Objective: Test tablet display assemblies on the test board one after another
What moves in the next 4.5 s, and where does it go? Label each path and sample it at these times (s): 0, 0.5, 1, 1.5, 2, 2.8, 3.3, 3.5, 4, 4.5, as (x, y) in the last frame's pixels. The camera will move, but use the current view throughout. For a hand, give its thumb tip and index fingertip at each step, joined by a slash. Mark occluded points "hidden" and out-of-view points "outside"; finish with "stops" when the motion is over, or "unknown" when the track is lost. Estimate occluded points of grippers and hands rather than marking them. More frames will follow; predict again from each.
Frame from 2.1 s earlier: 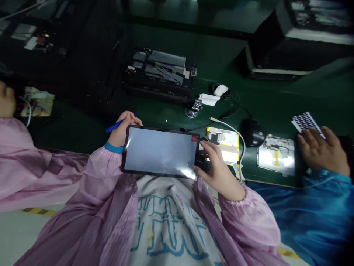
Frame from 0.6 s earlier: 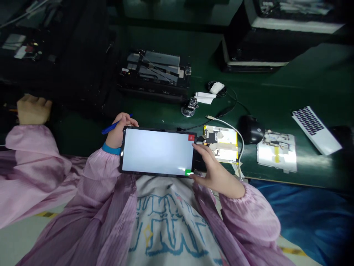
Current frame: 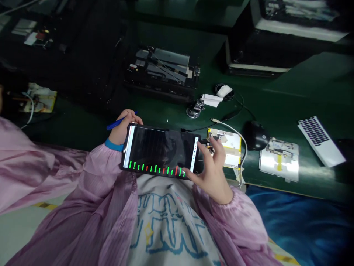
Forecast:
blue pen-shaped tool: (120, 122) (120, 123) (120, 119) (124, 117) (129, 115) (125, 118) (122, 120) stops
white USB cable: (238, 133) (238, 133) (246, 140) (243, 143) (241, 144) (236, 145) (232, 146) (233, 147) (231, 148) (228, 148)
left hand: (132, 111)/(134, 118) (133, 111)/(134, 118) (132, 109)/(133, 115) (137, 111)/(133, 113) (141, 111)/(135, 112) (134, 112)/(132, 113) (132, 114)/(132, 115) (132, 114)/(132, 116) (129, 113)/(130, 116) (130, 115)/(131, 116)
right hand: (184, 167)/(196, 144) (162, 170)/(168, 145) (215, 123)/(218, 118) (210, 150)/(208, 150) (208, 155)/(206, 155) (203, 155)/(202, 155) (201, 158)/(200, 155) (201, 159)/(199, 158) (206, 159)/(202, 157) (206, 161)/(201, 158)

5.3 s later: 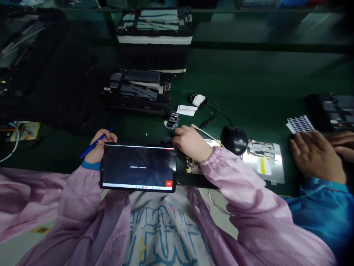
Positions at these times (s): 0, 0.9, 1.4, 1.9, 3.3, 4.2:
right hand: (175, 140)/(172, 141) (183, 168)/(180, 165) (182, 168)/(179, 166) (179, 171)/(177, 168) (195, 145)/(196, 139) (148, 180)/(147, 156)

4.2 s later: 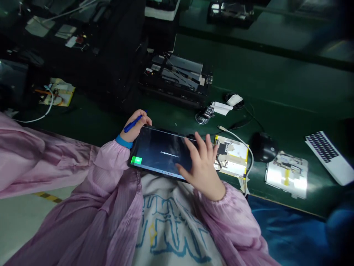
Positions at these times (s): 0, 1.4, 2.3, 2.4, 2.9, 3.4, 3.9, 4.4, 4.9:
black tablet display assembly: (165, 154) (174, 148) (173, 150) (172, 151) (173, 150) (171, 150) (170, 149) stops
blue pen-shaped tool: (133, 123) (140, 113) (136, 115) (136, 116) (137, 115) stops
left hand: (145, 117)/(146, 119) (138, 109)/(149, 114) (139, 108)/(145, 114) (139, 106)/(145, 114) (140, 105)/(146, 113) (139, 105)/(146, 112) (139, 106)/(146, 112) (137, 105)/(146, 111) (137, 104)/(146, 111)
right hand: (177, 163)/(183, 140) (209, 135)/(206, 135) (216, 137)/(207, 137) (216, 137)/(207, 137) (215, 138)/(206, 137) (214, 138)/(207, 135) (197, 173)/(210, 150) (223, 148)/(237, 136) (231, 149)/(236, 139)

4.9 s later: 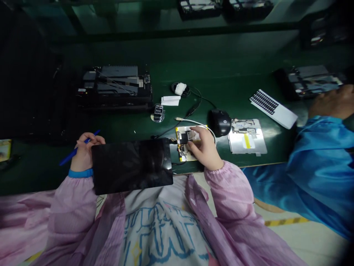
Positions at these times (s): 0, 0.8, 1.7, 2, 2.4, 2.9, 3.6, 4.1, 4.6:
black tablet display assembly: (132, 166) (132, 166) (132, 167) (133, 166) (130, 177) (135, 164) (130, 161) (132, 165) (132, 165)
blue pen-shaped tool: (79, 148) (79, 147) (79, 149) (81, 151) (31, 202) (80, 217) (101, 190) (139, 178) (132, 180)
left hand: (75, 139)/(93, 139) (76, 141)/(93, 139) (77, 144)/(93, 140) (92, 144)/(94, 140) (71, 180)/(54, 182) (100, 198)/(98, 204) (115, 179)/(125, 178) (154, 172)/(153, 176) (149, 171)/(147, 176)
right hand: (189, 143)/(189, 132) (185, 146)/(181, 144) (184, 147)/(182, 146) (183, 148)/(181, 148) (167, 166)/(173, 167) (176, 166)/(164, 162) (140, 178)/(137, 165) (157, 118)/(158, 118) (157, 153)/(158, 150)

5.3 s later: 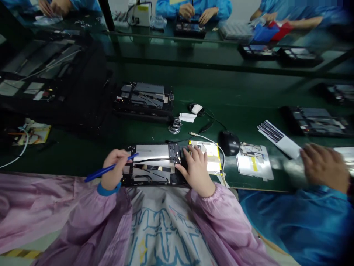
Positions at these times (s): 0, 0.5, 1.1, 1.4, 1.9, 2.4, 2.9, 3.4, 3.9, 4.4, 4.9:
black tablet display assembly: (153, 164) (158, 154) (188, 77) (166, 69) (137, 74) stops
black tablet display assembly: (144, 98) (144, 98) (144, 98) (144, 98) (139, 90) (157, 139) (152, 179) (148, 179) (146, 178) (144, 154) (159, 177)
blue pen-shaped tool: (112, 168) (102, 159) (105, 143) (108, 143) (110, 143) (92, 152) (105, 184) (105, 177) (92, 179) (64, 217) (76, 200)
left hand: (129, 157)/(129, 161) (108, 150)/(111, 155) (115, 134)/(119, 143) (118, 133)/(120, 143) (122, 136)/(121, 145) (99, 139)/(106, 142) (115, 173)/(115, 171) (116, 171)/(113, 171) (107, 172)/(104, 170) (79, 189)/(79, 198) (93, 185)/(98, 168)
right hand: (172, 166)/(178, 152) (188, 153)/(193, 132) (208, 74)/(215, 69) (176, 75)/(183, 74) (161, 80)/(167, 77) (189, 132)/(196, 118) (168, 178)/(181, 160) (160, 179)/(163, 172) (169, 185)/(162, 187) (170, 172)/(161, 166) (189, 165)/(180, 166)

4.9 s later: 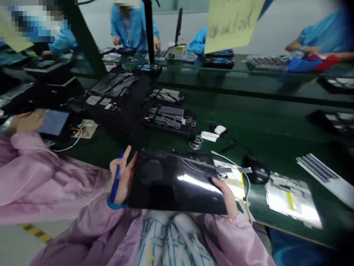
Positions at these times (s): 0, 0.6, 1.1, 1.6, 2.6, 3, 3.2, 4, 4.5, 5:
black tablet display assembly: (178, 183) (171, 170) (185, 181) stops
blue pen-shaped tool: (117, 177) (141, 162) (215, 168) (213, 170) (213, 170) (210, 172) (213, 171) (214, 168) (214, 170) (213, 171)
left hand: (131, 169)/(132, 159) (151, 156)/(144, 153) (229, 167)/(225, 164) (215, 165)/(218, 164) (216, 166)/(216, 166) (215, 167)/(215, 168) (216, 168)/(216, 167) (220, 168)/(217, 165) (216, 167)/(217, 167) (218, 169)/(216, 165)
right hand: (211, 176)/(200, 177) (226, 170)/(217, 171) (234, 170)/(231, 173) (223, 174)/(220, 168) stops

